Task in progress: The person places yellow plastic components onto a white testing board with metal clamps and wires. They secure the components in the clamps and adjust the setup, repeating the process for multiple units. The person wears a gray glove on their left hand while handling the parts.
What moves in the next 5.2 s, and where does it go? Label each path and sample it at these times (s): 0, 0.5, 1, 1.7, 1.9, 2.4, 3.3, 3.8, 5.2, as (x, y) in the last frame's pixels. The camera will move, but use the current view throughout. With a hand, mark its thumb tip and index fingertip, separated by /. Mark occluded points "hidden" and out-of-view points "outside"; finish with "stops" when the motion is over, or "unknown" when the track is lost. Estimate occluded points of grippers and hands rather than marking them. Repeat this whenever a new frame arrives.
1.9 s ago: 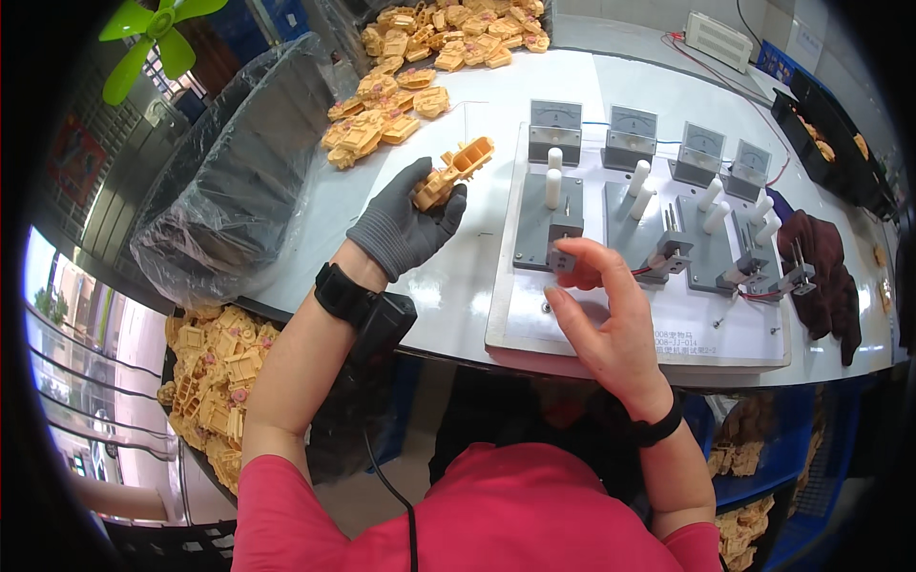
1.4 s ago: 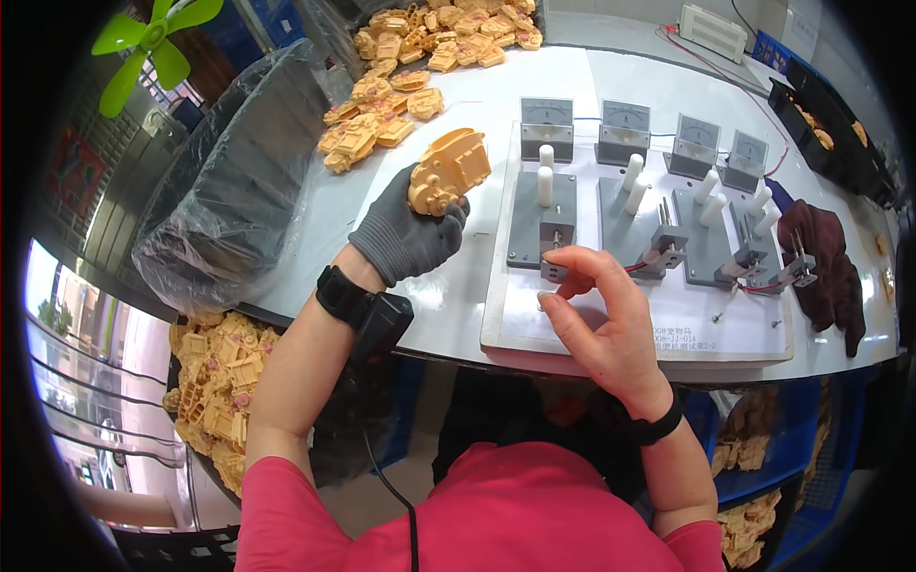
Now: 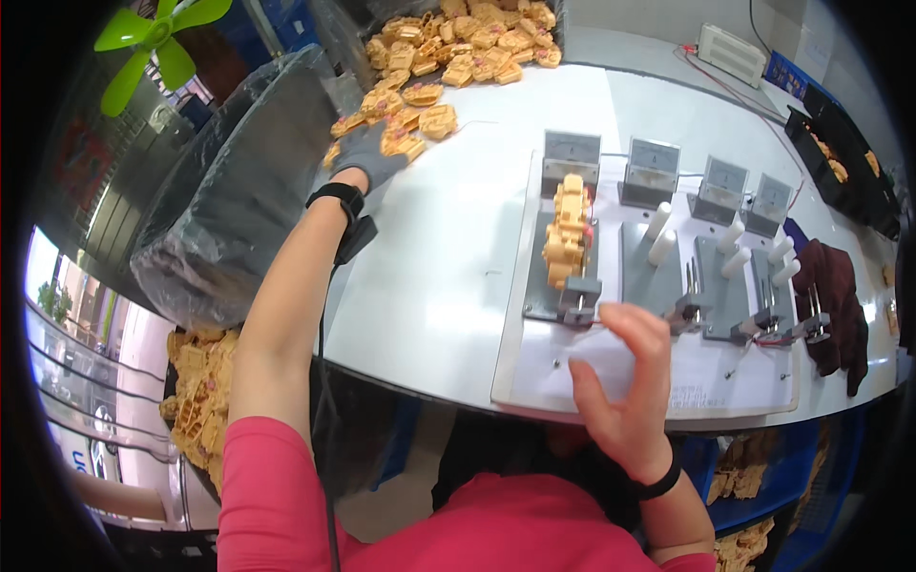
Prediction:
yellow plastic gearbox: hidden (383, 173) (395, 223) (441, 218) (431, 207) (436, 179) (606, 156) hidden (670, 242)
gray sliding clamp with wires: (690, 316) (690, 316) (690, 316) (691, 311) (688, 311) (688, 313) (690, 341) (701, 330) (687, 319)
left hand: (405, 164)/(380, 128) (403, 195)/(381, 155) (362, 196)/(424, 187) (399, 164)/(439, 175) (390, 163)/(425, 164) (379, 147)/(428, 142) (591, 179)/(578, 134) (663, 219)/(674, 193) (556, 179)/(545, 106)
right hand: (576, 364)/(602, 315) (569, 365)/(587, 321) (671, 366)/(707, 337) (686, 336)/(710, 300) (680, 339)/(706, 298) (677, 342)/(700, 298) (669, 351)/(687, 325) (705, 333)/(709, 302) (704, 326)/(714, 300)

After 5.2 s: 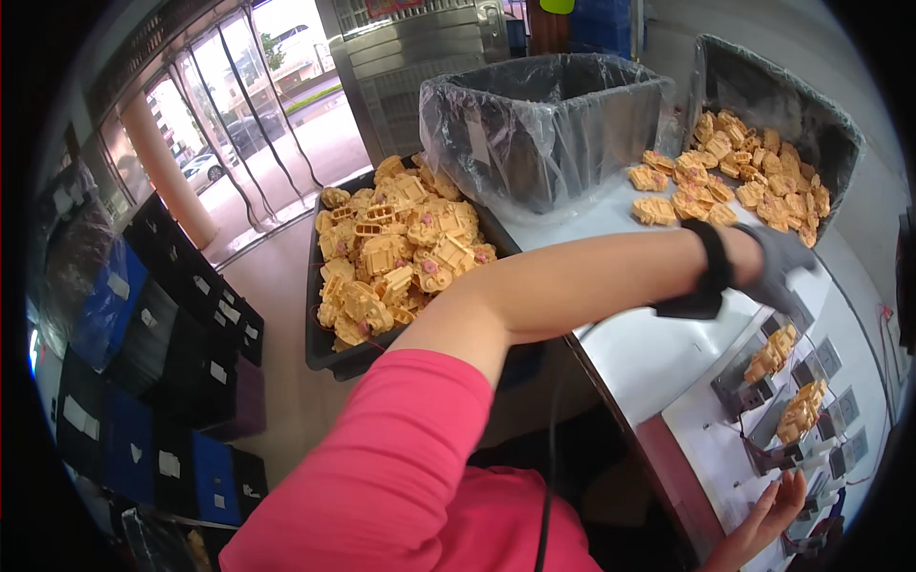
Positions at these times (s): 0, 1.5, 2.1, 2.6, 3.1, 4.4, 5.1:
yellow plastic gearbox: hidden (679, 200) (863, 316) (845, 383) (837, 380) (819, 461) (820, 457)
gray sliding clamp with wires: hidden hidden (802, 503) (789, 521) (792, 521) (792, 521) (804, 503)
left hand: (778, 319)/(797, 271) (678, 188)/(676, 195) (827, 304)/(874, 302) (838, 369)/(855, 370) (852, 373)/(843, 373) (825, 466)/(834, 440) (717, 369)/(739, 333)
right hand: (775, 479)/(787, 472) (772, 508)/(803, 496) (786, 510)/(806, 504) (779, 510)/(791, 512) (781, 512)/(792, 513) (781, 513)/(793, 513) (789, 525)/(802, 521)

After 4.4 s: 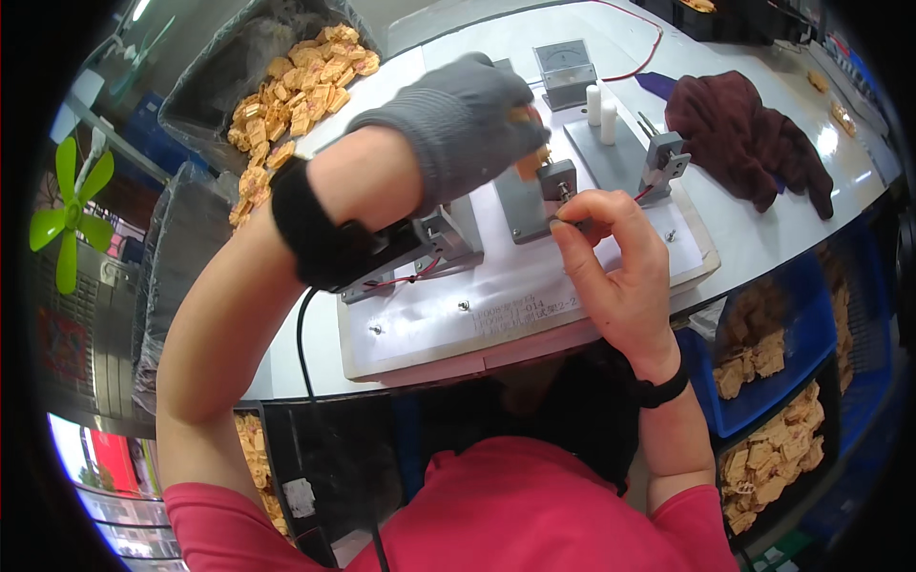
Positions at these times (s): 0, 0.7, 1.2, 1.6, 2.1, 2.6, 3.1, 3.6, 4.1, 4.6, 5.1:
gray sliding clamp with wires: (572, 222) (557, 194) stops
left hand: (532, 138)/(513, 111) (326, 298)/(311, 253) (388, 334)/(371, 296) (390, 335)/(382, 306) (394, 342)/(386, 313) (394, 345)/(388, 318) (390, 332)/(381, 314) stops
right hand: (557, 232)/(568, 212) (598, 211)/(604, 186) (528, 266)/(517, 239) (509, 244)/(516, 216) (501, 295)/(502, 289) stops

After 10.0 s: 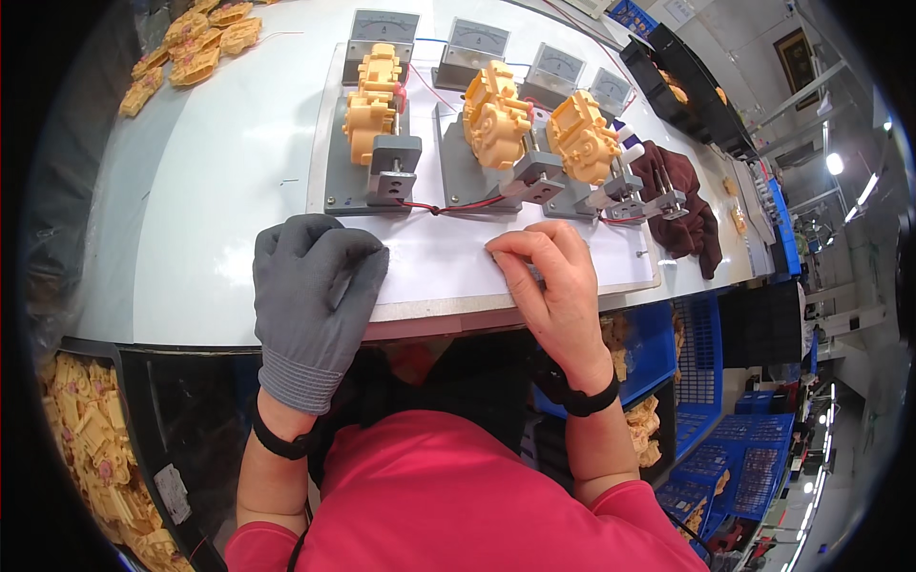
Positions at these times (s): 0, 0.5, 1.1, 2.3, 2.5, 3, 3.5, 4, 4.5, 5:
left hand: (362, 263)/(359, 248) (363, 264)/(362, 248) (371, 262)/(368, 248) (374, 269)/(369, 255) (370, 270)/(364, 257) (381, 269)/(374, 257) (390, 271)/(377, 259) (387, 268)/(377, 257) (374, 270)/(367, 257) (333, 259)/(330, 246)
right hand: (503, 257)/(501, 245) (496, 263)/(501, 249) (487, 265)/(502, 254) (486, 268)/(501, 252) (488, 268)/(503, 252) (492, 267)/(503, 253) (511, 264)/(511, 250) (622, 234)/(618, 221) (598, 255)/(592, 248) (573, 252)/(574, 246)

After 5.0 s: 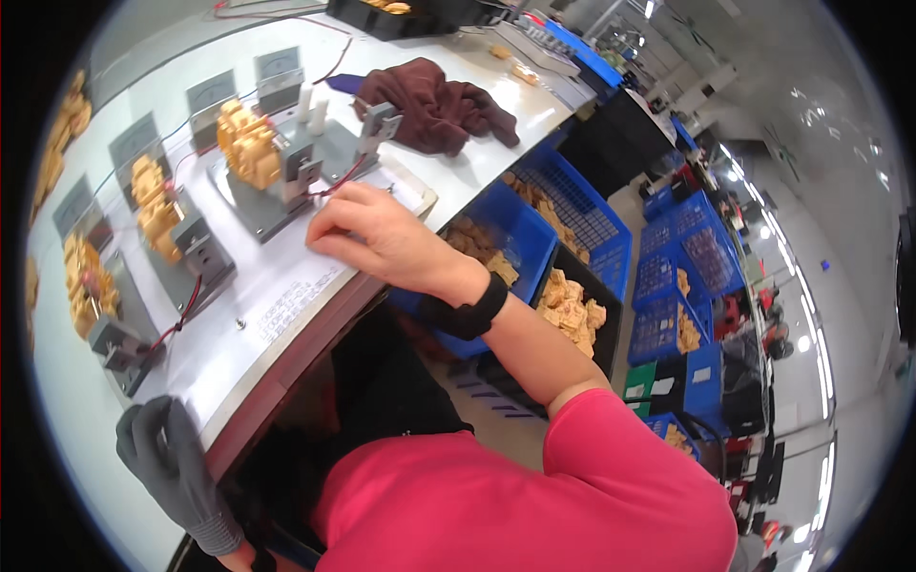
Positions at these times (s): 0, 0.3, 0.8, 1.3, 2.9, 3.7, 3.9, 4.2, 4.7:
left hand: (171, 415)/(163, 406) (168, 412)/(161, 402) (190, 414)/(177, 407) (191, 402)/(179, 396) (194, 389)/(183, 389) (190, 386)/(181, 385) (189, 383)/(180, 383) (192, 386)/(183, 386) (201, 409)/(184, 399)
right hand: (322, 248)/(321, 241) (325, 251)/(325, 243) (339, 244)/(338, 238) (340, 240)/(328, 222) (290, 291)/(282, 289) (286, 285)/(281, 285) (287, 285)/(282, 285) (286, 285)/(283, 286) (277, 317)/(265, 307)

